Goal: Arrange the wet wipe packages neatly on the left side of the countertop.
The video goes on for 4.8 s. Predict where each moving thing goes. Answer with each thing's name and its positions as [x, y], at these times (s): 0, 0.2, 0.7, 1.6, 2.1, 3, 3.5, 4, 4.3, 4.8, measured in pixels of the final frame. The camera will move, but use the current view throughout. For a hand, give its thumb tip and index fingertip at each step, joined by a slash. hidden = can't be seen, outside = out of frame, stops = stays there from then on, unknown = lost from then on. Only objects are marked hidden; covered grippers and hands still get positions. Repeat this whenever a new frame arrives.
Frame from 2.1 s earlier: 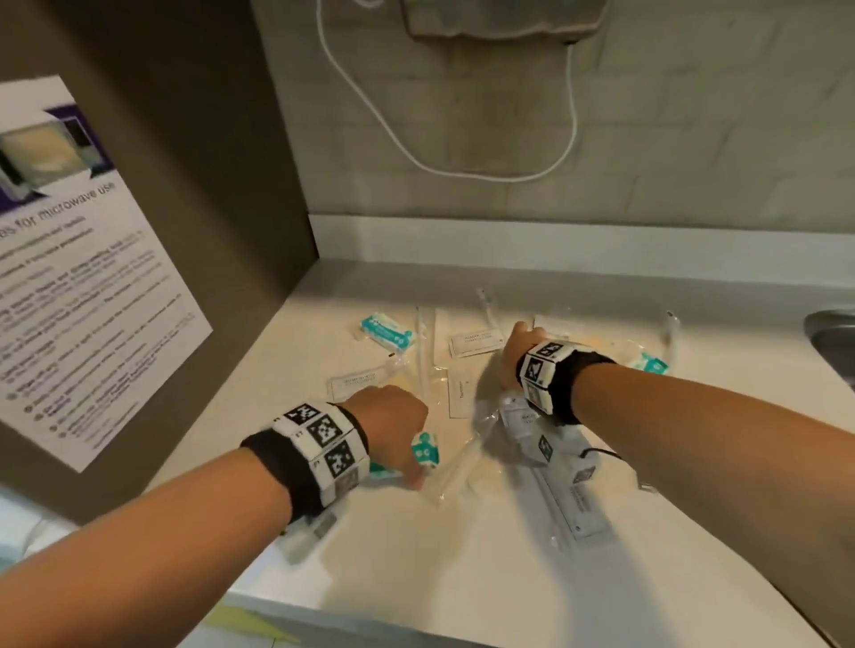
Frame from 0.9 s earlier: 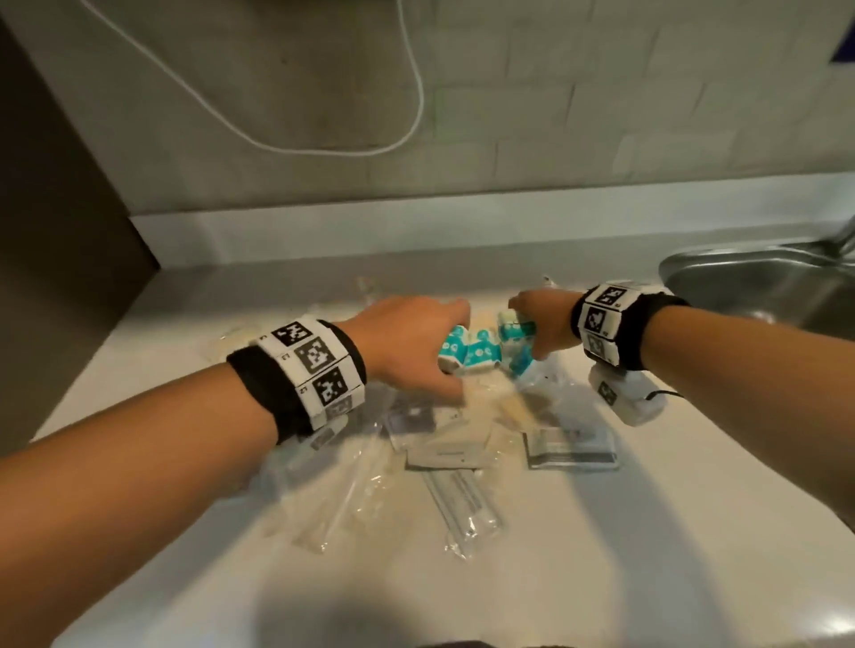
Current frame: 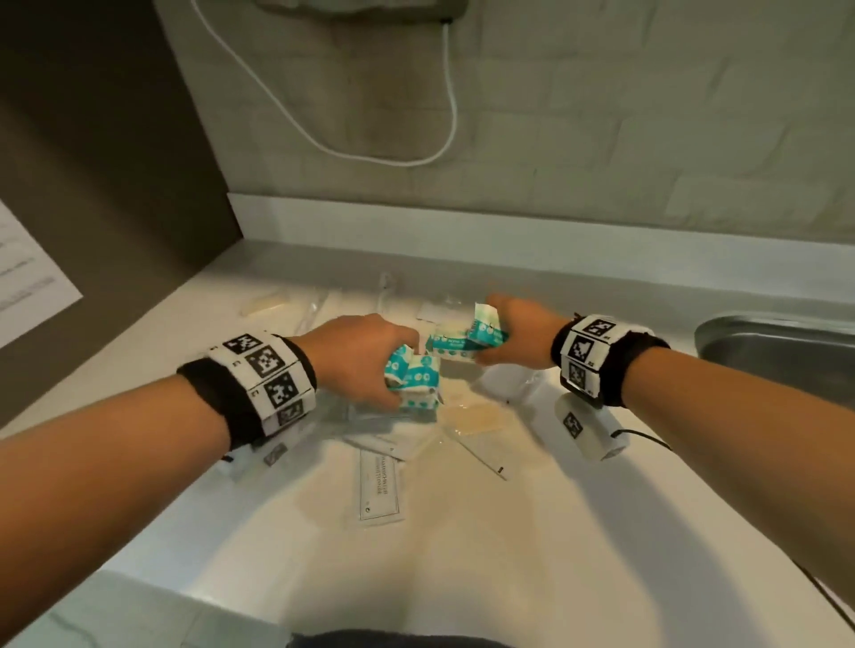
teal wet wipe packages: [414, 377] [307, 352] [146, 321] [134, 345] [100, 360] [94, 344] [89, 344] [93, 356] [114, 355] [74, 410]
teal wet wipe packages: [468, 334] [399, 343] [171, 282] [141, 293] [71, 288] [73, 305] [37, 301] [55, 290] stops
left hand: [413, 402]/[419, 359] [309, 378]/[310, 336] [140, 345]/[144, 310] [120, 369]/[142, 324] [92, 392]/[108, 347] [101, 375]/[95, 348] [98, 374]/[83, 345] [88, 388]/[92, 351] [112, 387]/[128, 345] [66, 434]/[83, 390]
right hand: [474, 358]/[481, 326] [424, 364]/[430, 333] [248, 311]/[259, 285] [195, 294]/[221, 271] [153, 364]/[154, 333] [175, 321]/[179, 324] [140, 309]/[120, 310] [133, 368]/[132, 348] [144, 356]/[140, 334] [124, 394]/[128, 373]

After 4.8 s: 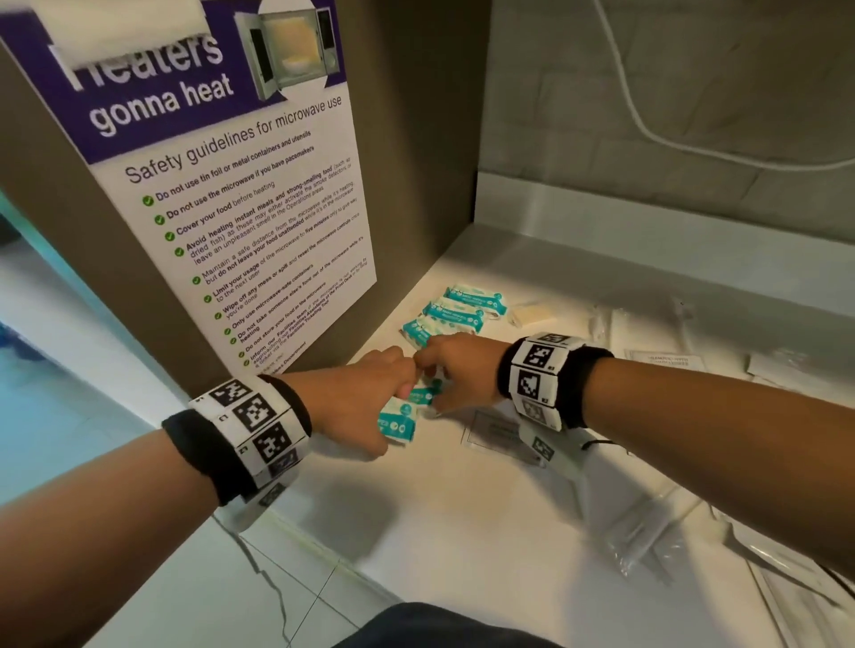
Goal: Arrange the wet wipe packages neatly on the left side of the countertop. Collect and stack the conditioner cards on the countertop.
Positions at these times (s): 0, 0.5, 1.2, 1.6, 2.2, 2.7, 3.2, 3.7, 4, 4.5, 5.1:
teal wet wipe packages: [397, 422] [420, 375] [434, 323] [420, 320] [426, 320] [425, 333] [428, 327] [410, 321] stops
teal wet wipe packages: [454, 314] [454, 314] [448, 276] [435, 276] [435, 277] [435, 274] [436, 278] [444, 282] stops
white conditioner card: [497, 436] [497, 436] [497, 436] [497, 436] [497, 436] [497, 436] [497, 436] [508, 439] [507, 436] [467, 359] [649, 346]
white conditioner card: [510, 379] [510, 379] [510, 379] [510, 379] [510, 379] [510, 379] [510, 379] [502, 381] [500, 369] [543, 318] [676, 354]
left hand: [380, 444]/[400, 399] [406, 376]/[430, 358] [442, 365]/[446, 324] [423, 349]/[422, 327] [430, 335]/[428, 310] [423, 339]/[418, 318] [435, 335]/[431, 317] [491, 437]/[488, 401] [488, 435]/[484, 406] [458, 345]/[462, 344] [632, 320]/[677, 320]
right hand: [428, 407]/[421, 379] [446, 359]/[438, 337] [459, 299]/[463, 278] [446, 295]/[442, 276] [459, 289]/[435, 270] [432, 307]/[421, 302] [448, 310]/[432, 298] [516, 392]/[519, 383] [505, 392]/[505, 364] [552, 302]/[534, 295] [661, 337]/[670, 320]

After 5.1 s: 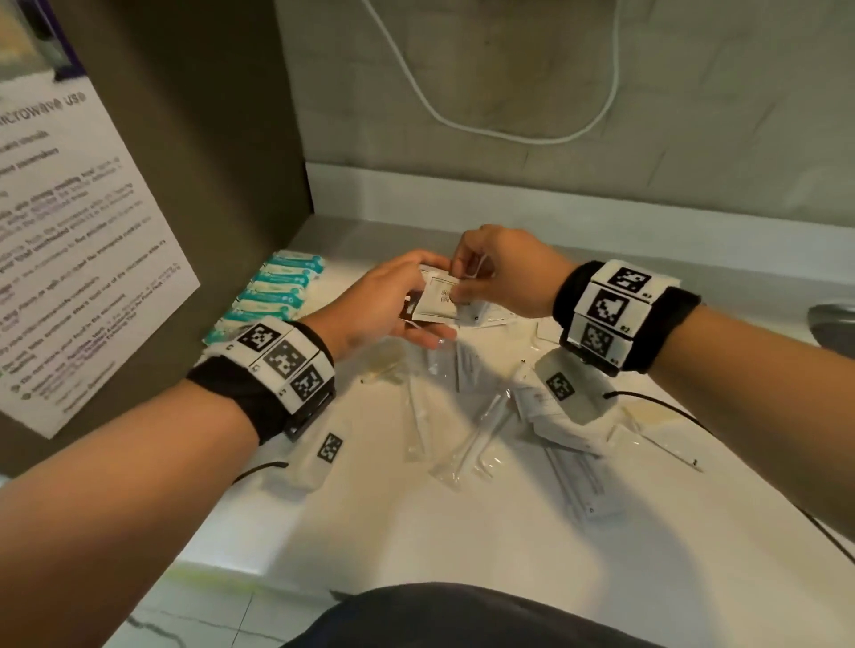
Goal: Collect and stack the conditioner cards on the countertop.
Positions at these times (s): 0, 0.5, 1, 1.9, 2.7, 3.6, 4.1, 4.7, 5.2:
white conditioner card: [436, 297] [515, 318] [531, 291] [560, 358] [546, 321] [461, 279] [425, 268] [420, 276] [359, 279]
white conditioner card: [546, 399] [544, 400] [538, 370] hidden hidden hidden hidden hidden hidden
white conditioner card: [585, 484] [585, 484] [585, 484] [553, 470] [567, 463] hidden hidden hidden hidden
white conditioner card: hidden hidden hidden hidden hidden [509, 310] [475, 308] [440, 265] hidden
left hand: [421, 278]/[454, 272] [496, 309]/[516, 296] [512, 279]/[528, 264] [536, 349]/[563, 338] [526, 311]/[541, 297] [455, 256]/[457, 251] [413, 248]/[421, 247] [412, 249]/[420, 248] [349, 270]/[350, 255]
right hand: [449, 288]/[454, 273] [549, 385]/[551, 361] [560, 373]/[558, 363] [562, 500]/[554, 438] [616, 491]/[567, 434] [471, 305]/[467, 245] [481, 307]/[474, 296] [444, 269]/[440, 241] [391, 323]/[395, 242]

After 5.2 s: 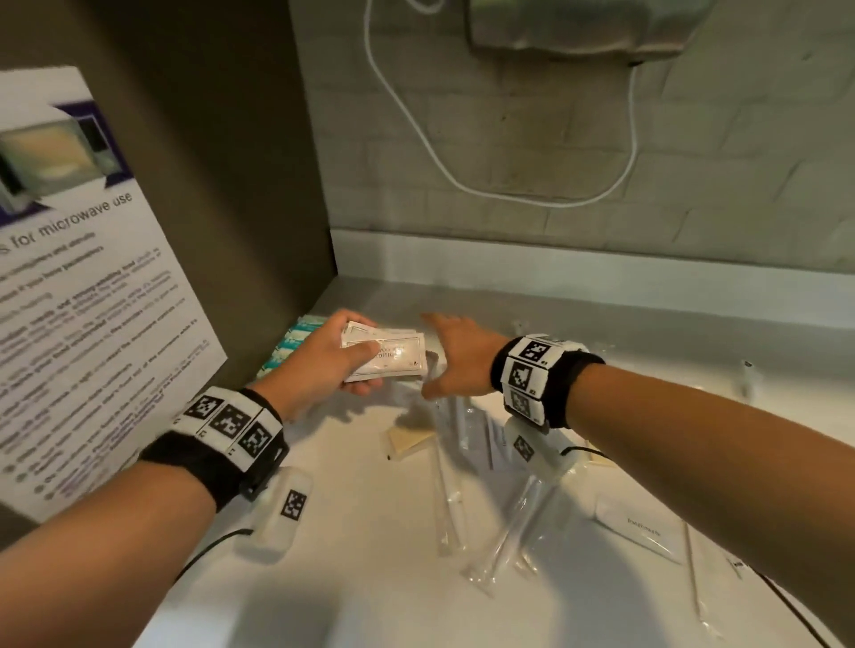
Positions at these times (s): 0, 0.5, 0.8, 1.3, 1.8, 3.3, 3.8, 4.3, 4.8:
white conditioner card: [386, 353] [378, 356] [401, 370] [356, 304] [383, 331] [397, 426] stops
wrapped beige soap bar: [410, 437] [419, 433] [467, 437] [472, 437] stops
wrapped beige soap bar: hidden hidden hidden [391, 356] [464, 387] [492, 379] stops
left hand: [376, 343]/[377, 328] [371, 348]/[373, 333] [394, 361]/[395, 346] [346, 297]/[345, 284] [373, 323]/[374, 308] [384, 440]/[388, 415] [381, 442]/[385, 415] [393, 442]/[393, 424] [387, 437]/[389, 421]
right hand: [419, 397]/[422, 311] [420, 425]/[430, 408] [470, 436]/[481, 407] [408, 373]/[397, 349] [462, 399]/[453, 376] [413, 458]/[416, 408] [420, 450]/[417, 428] [419, 453]/[419, 438] [412, 455]/[416, 415]

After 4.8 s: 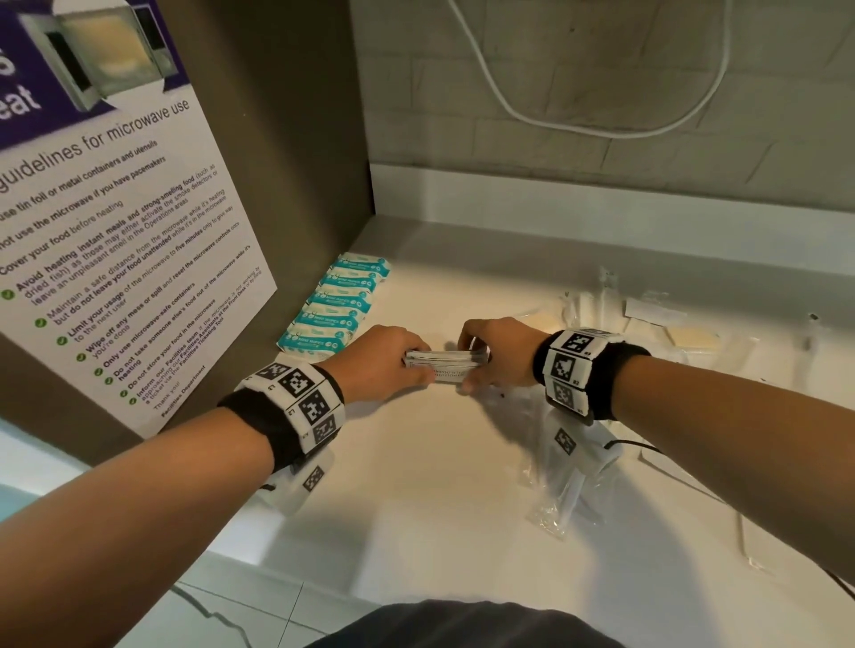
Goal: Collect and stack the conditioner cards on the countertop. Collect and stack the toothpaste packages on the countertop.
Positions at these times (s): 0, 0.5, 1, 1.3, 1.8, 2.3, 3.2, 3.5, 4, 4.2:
white conditioner card: [444, 365] [441, 359] [444, 289] [437, 279] stops
white toothpaste packets: [652, 311] [652, 311] hidden hidden hidden hidden hidden hidden [667, 309] [673, 312]
left hand: [435, 371]/[435, 356] [431, 363]/[426, 345] [433, 290]/[423, 272] [428, 275]/[416, 260] [429, 276]/[418, 261] [421, 303]/[434, 273] [421, 303]/[433, 262] [493, 293]/[496, 259] [691, 419]/[677, 371] [694, 385]/[666, 349]
right hand: [459, 389]/[462, 352] [460, 379]/[465, 354] [460, 308]/[465, 295] [449, 289]/[462, 274] [445, 287]/[461, 269] [446, 305]/[452, 280] [457, 302]/[460, 263] [583, 291]/[581, 268] [679, 329]/[657, 314] [679, 334]/[649, 309]

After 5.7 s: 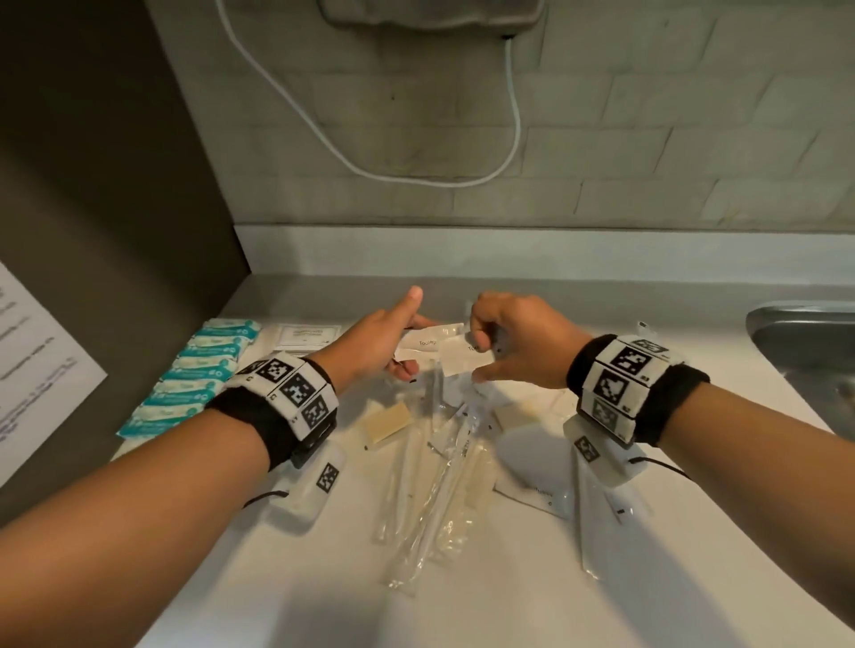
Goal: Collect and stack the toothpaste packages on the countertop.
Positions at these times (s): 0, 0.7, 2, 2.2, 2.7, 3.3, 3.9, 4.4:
white toothpaste packets: [441, 347] [424, 352] [395, 368] [398, 370] [389, 376] [465, 387] [496, 381] [516, 383]
white toothpaste packet: [532, 492] [532, 492] [474, 415] [468, 415] [462, 404] [505, 366] [567, 373] [556, 391]
left hand: [420, 285]/[446, 330] [414, 342]/[426, 314] [379, 364]/[402, 347] [376, 367]/[400, 343] [371, 372]/[390, 355] [450, 358]/[466, 363] [486, 369]/[489, 362] [511, 368]/[520, 362]
right hand: [474, 378]/[487, 347] [481, 415]/[487, 386] [478, 425]/[475, 410] [463, 445]/[465, 413] [466, 428]/[457, 416] [495, 384]/[500, 385] [576, 379]/[524, 360] [562, 391]/[534, 347]

